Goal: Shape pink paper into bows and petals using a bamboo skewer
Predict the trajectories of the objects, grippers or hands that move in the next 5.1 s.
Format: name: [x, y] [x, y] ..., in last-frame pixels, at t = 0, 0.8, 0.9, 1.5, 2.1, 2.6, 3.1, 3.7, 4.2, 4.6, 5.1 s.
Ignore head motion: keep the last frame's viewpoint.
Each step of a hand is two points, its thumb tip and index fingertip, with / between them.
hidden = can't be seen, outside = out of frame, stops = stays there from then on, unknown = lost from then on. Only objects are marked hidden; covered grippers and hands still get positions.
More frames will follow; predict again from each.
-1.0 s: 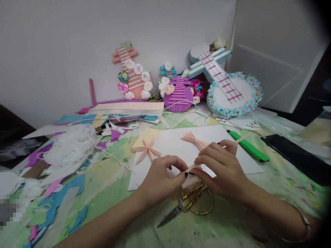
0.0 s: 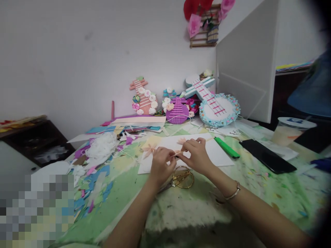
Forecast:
pink paper flower with many petals: [178, 161] [177, 159] [178, 160] [177, 164] [177, 165] [175, 167] [174, 168] [173, 169] [173, 170] [173, 172] [171, 176]
right hand: [179, 153]/[184, 153] [179, 152]/[184, 152] [179, 153]/[184, 152] [177, 156]/[183, 156] [178, 156]/[183, 157] [177, 157]/[183, 158] [176, 159]/[182, 159] [176, 159]/[181, 159] [177, 160]/[181, 160] [177, 160]/[181, 160] [177, 162]/[181, 163]

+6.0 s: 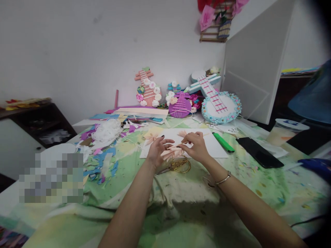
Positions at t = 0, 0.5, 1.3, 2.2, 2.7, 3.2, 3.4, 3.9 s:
bamboo skewer: [189, 141] [185, 141] [181, 142] [179, 144] [189, 135] [189, 139] [191, 140] [192, 141]
pink paper flower with many petals: [172, 153] [173, 147] [170, 142] [163, 139] [161, 139] [178, 152] stops
left hand: [165, 136]/[173, 142] [161, 134]/[171, 136] [175, 147]/[170, 141] [169, 142]/[164, 136] [168, 143]/[164, 138] [180, 151]/[177, 149] [180, 150]/[176, 148] [177, 145]/[177, 141]
right hand: [178, 144]/[184, 144] [180, 141]/[185, 144] [180, 143]/[185, 147] [176, 146]/[179, 148] [187, 140]/[188, 140] [181, 142]/[182, 141] stops

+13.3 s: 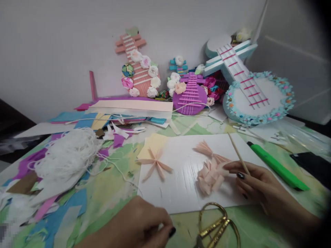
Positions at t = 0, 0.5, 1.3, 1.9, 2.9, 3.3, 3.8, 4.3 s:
bamboo skewer: [247, 172] [246, 170] [211, 174] [203, 168] [210, 171] [210, 170] [207, 175] [200, 178]
pink paper flower with many petals: [211, 177] [213, 190] [194, 208] [193, 208] [194, 204] [196, 202] [190, 202] [190, 203]
left hand: [163, 219]/[166, 234] [191, 187]/[195, 184] [200, 199]/[192, 182] [195, 205]/[192, 179] [195, 186]/[189, 172] [198, 193]/[193, 179] [195, 189]/[195, 176] [191, 189]/[194, 179]
right hand: [237, 173]/[227, 169] [231, 181]/[224, 174] [197, 190]/[192, 174] [194, 189]/[192, 177] [197, 187]/[194, 181] [197, 184]/[196, 181] [209, 180]/[195, 172] [210, 182]/[196, 177]

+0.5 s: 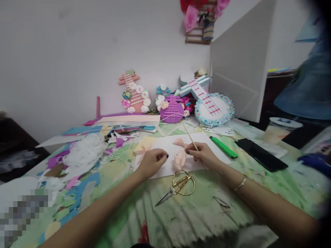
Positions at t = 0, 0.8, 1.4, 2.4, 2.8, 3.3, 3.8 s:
bamboo skewer: [195, 145] [177, 150] [173, 148] [177, 149] [178, 149] [175, 152] [173, 156]
pink paper flower with many petals: [179, 160] [168, 171] [168, 172] [168, 169] [170, 169] [166, 167] [166, 168]
left hand: [165, 158]/[169, 158] [169, 161]/[167, 157] [167, 166]/[167, 155] [168, 158]/[166, 153] [170, 161]/[168, 156] [167, 159]/[169, 154] [166, 160]/[168, 156]
right hand: [187, 152]/[186, 151] [169, 160]/[168, 153] [168, 161]/[168, 155] [169, 158]/[169, 158] [170, 158]/[171, 158] [176, 153]/[170, 152] [178, 156]/[171, 157]

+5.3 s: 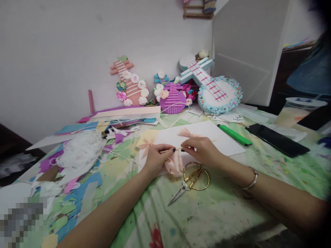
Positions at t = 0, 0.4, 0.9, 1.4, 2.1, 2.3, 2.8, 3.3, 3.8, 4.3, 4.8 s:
bamboo skewer: [183, 148] [184, 148] [185, 148] [186, 147] [188, 145] stops
left hand: [175, 150]/[175, 149] [177, 152]/[176, 150] [176, 152]/[176, 150] [176, 152]/[176, 149] [175, 153]/[176, 149] [176, 154]/[176, 149] [180, 154]/[178, 151] [178, 155]/[178, 152] stops

